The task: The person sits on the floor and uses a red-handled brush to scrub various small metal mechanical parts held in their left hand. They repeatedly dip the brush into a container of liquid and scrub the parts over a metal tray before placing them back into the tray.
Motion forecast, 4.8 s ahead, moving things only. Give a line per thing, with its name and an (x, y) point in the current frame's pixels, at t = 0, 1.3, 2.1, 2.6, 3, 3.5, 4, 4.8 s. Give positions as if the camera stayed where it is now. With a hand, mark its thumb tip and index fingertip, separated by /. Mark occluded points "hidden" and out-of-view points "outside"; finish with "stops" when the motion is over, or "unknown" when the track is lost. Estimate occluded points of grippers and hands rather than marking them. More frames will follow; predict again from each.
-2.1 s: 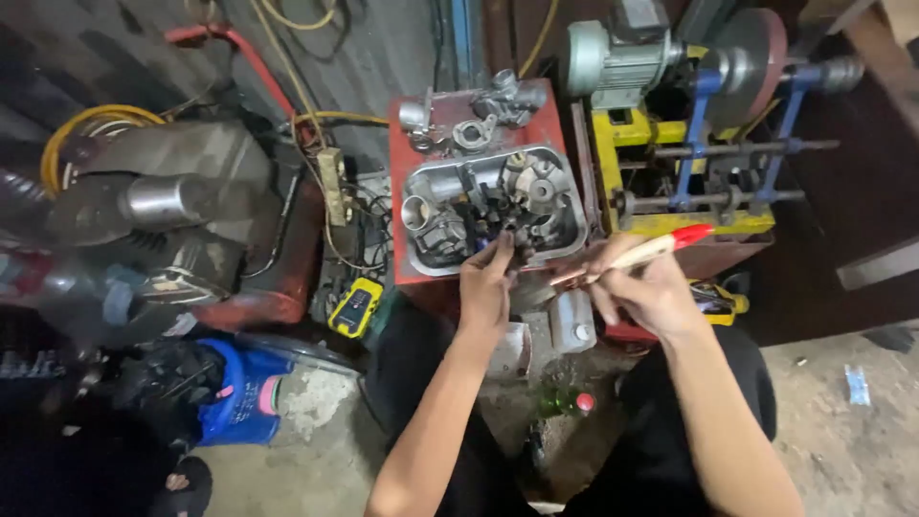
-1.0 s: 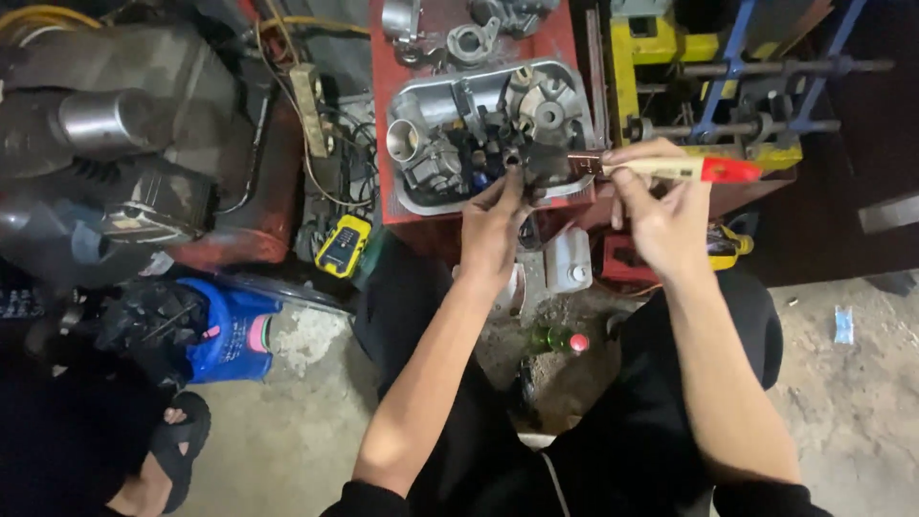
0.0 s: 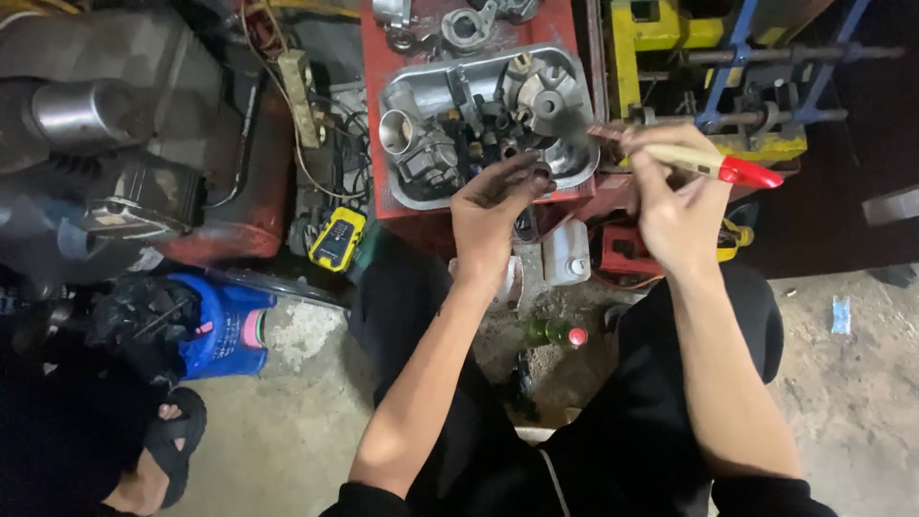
paintbrush with red-tipped wooden handle: (663, 152) (673, 143) (668, 165) (652, 159) (658, 164) (651, 157) (634, 136) (660, 89)
small dark metal bushing: (540, 171) (540, 163) (529, 170) (529, 172) (524, 170) (520, 159) (512, 158) (507, 124)
left hand: (542, 180)/(530, 157) (545, 175)/(522, 139) (519, 173)/(526, 157) (518, 174)/(524, 162) (516, 170)/(517, 157) (515, 168)/(512, 154) (505, 153)/(512, 151) (495, 112)/(508, 111)
right hand: (635, 158)/(632, 146) (648, 138)/(637, 136) (634, 158)/(644, 180) (623, 155)/(616, 153) (623, 161)/(626, 160) (617, 164)/(612, 165) (614, 142)/(599, 148) (636, 110)/(623, 94)

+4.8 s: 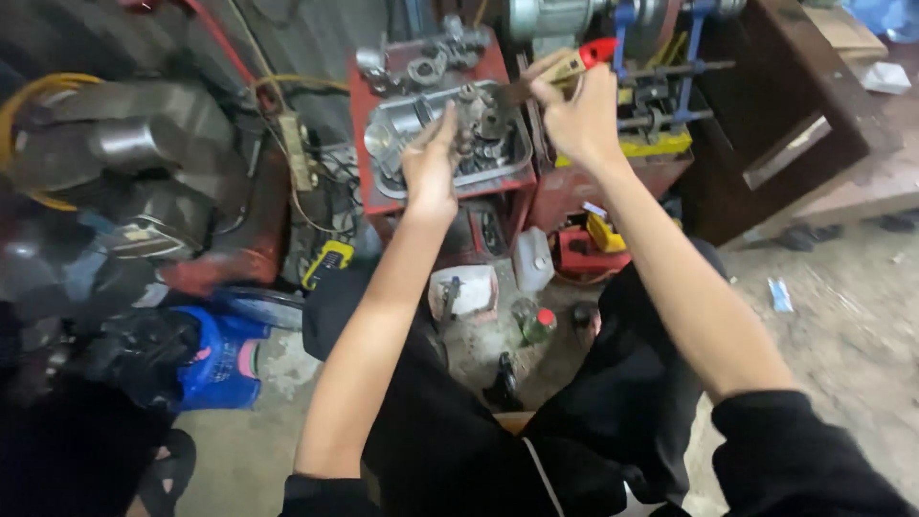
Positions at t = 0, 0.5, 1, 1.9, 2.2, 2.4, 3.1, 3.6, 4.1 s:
paintbrush with red-tipped wooden handle: (554, 73) (556, 54) (542, 59) (545, 78) (547, 68) (549, 74) (568, 63) (585, 59) (569, 65)
left hand: (451, 109)/(462, 113) (441, 108)/(453, 114) (454, 108)/(463, 106) (447, 112)/(459, 114) (447, 110)/(459, 107) (443, 109)/(446, 104) (462, 112)/(463, 98) (458, 112)/(470, 105) (462, 122)/(447, 98)
right hand: (543, 90)/(532, 79) (527, 81)/(518, 67) (522, 79)/(513, 64) (518, 97)/(512, 87) (529, 83)/(517, 69) (533, 76)/(532, 66) (541, 81)/(539, 64) (555, 68)/(553, 56) (542, 81)/(534, 71)

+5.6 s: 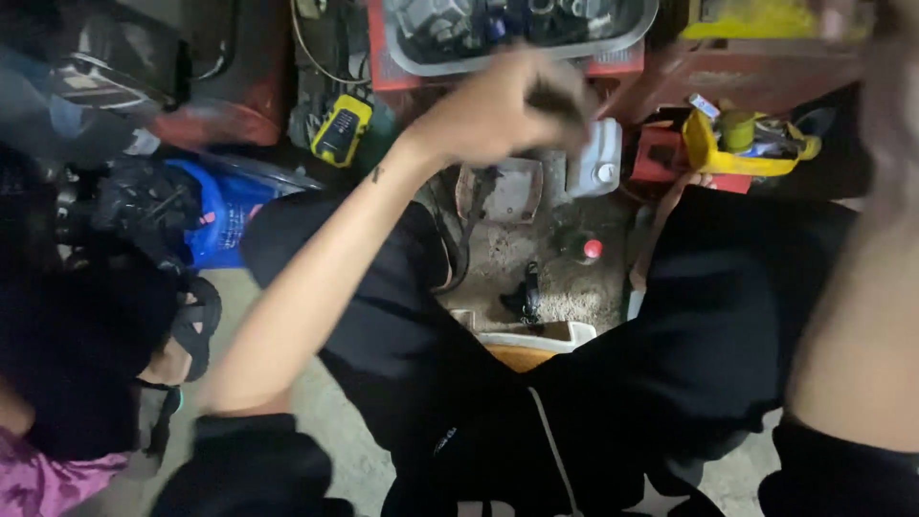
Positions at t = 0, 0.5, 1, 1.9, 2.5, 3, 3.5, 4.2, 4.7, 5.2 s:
paintbrush with red-tipped wooden handle: hidden hidden outside outside (825, 120) (807, 144) (801, 144) (796, 244) (724, 236) (698, 102)
left hand: (577, 147)/(585, 133) (536, 191)/(539, 186) (551, 198)/(550, 185) outside (558, 178)/(556, 182) (519, 188)/(515, 190) (563, 194)/(562, 186) (540, 12)/(548, 6) (531, 21)/(523, 25) (536, 40)/(562, 11)

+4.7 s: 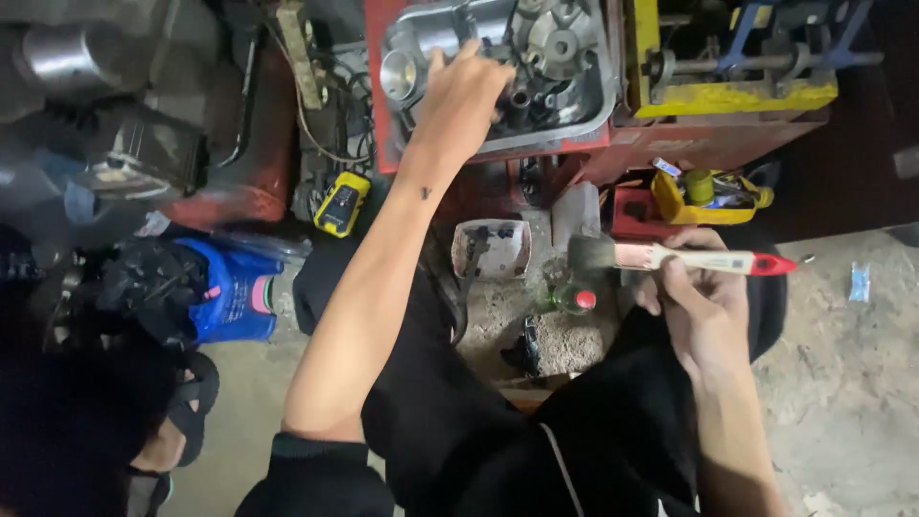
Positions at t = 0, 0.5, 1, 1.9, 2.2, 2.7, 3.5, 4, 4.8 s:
paintbrush with red-tipped wooden handle: (682, 260) (644, 156) (604, 139) (594, 137) (586, 146) stops
small dark metal roller: hidden hidden hidden hidden hidden hidden (511, 213) (530, 259) hidden
left hand: (502, 98)/(496, 101) (508, 113)/(526, 90) (534, 266)/(524, 269) (496, 237)/(494, 239) (516, 168)/(499, 168) (464, 122)/(470, 101) (502, 212)/(505, 195) (517, 245)/(521, 242) (454, 244)/(467, 242)
right hand: (669, 267)/(676, 244) (638, 153)/(638, 156) (594, 141)/(620, 144) (599, 143)/(614, 155) (636, 139)/(672, 128) (604, 173)/(613, 142) (630, 250)/(629, 242) (617, 266)/(617, 262) (662, 281)/(674, 271)

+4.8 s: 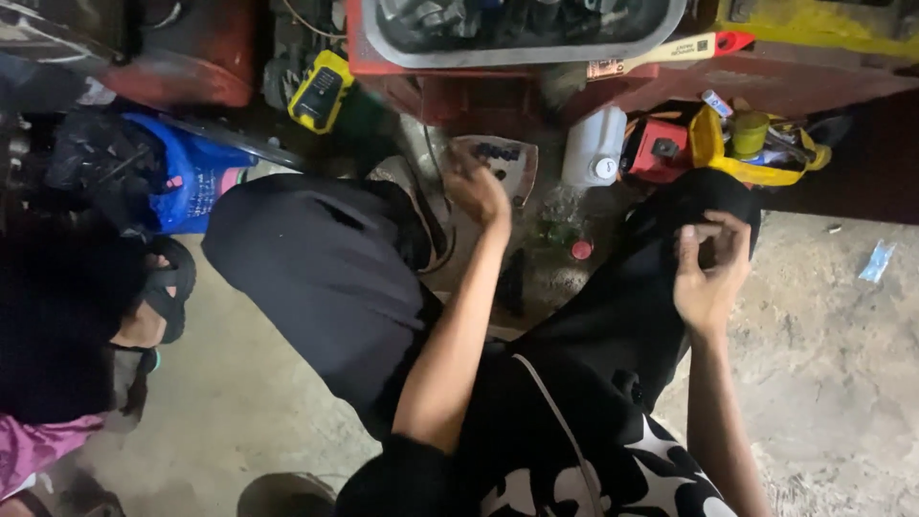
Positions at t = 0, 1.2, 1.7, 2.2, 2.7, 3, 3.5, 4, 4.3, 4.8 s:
small yellow and black roller: outside outside outside outside hidden hidden hidden (483, 146) (487, 147) (508, 151)
right hand: (690, 226)/(708, 216) (696, 218)/(719, 202) (700, 209)/(713, 199) (694, 198)/(708, 187) (695, 198)/(709, 186) (688, 194)/(699, 179) (525, 105)/(499, 99) (501, 132)/(505, 130) (509, 144)/(518, 148) (517, 128)/(514, 105)

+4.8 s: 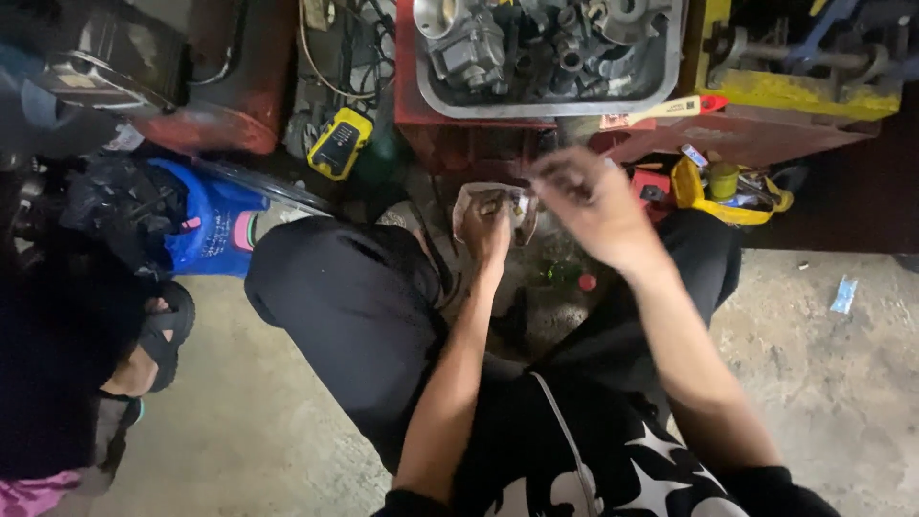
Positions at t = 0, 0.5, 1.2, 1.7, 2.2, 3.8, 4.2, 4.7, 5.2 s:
left hand: (506, 199)/(504, 197) (524, 203)/(525, 202) (515, 171)/(514, 165) (529, 58)/(550, 22) (506, 21)/(505, 14) unknown
right hand: (537, 190)/(533, 171) (522, 68)/(540, 60) (546, 218)/(542, 210) (510, 222)/(518, 219) (542, 253)/(530, 242) (529, 215)/(533, 206) (569, 218)/(565, 206) (589, 244)/(583, 232) (581, 22)/outside

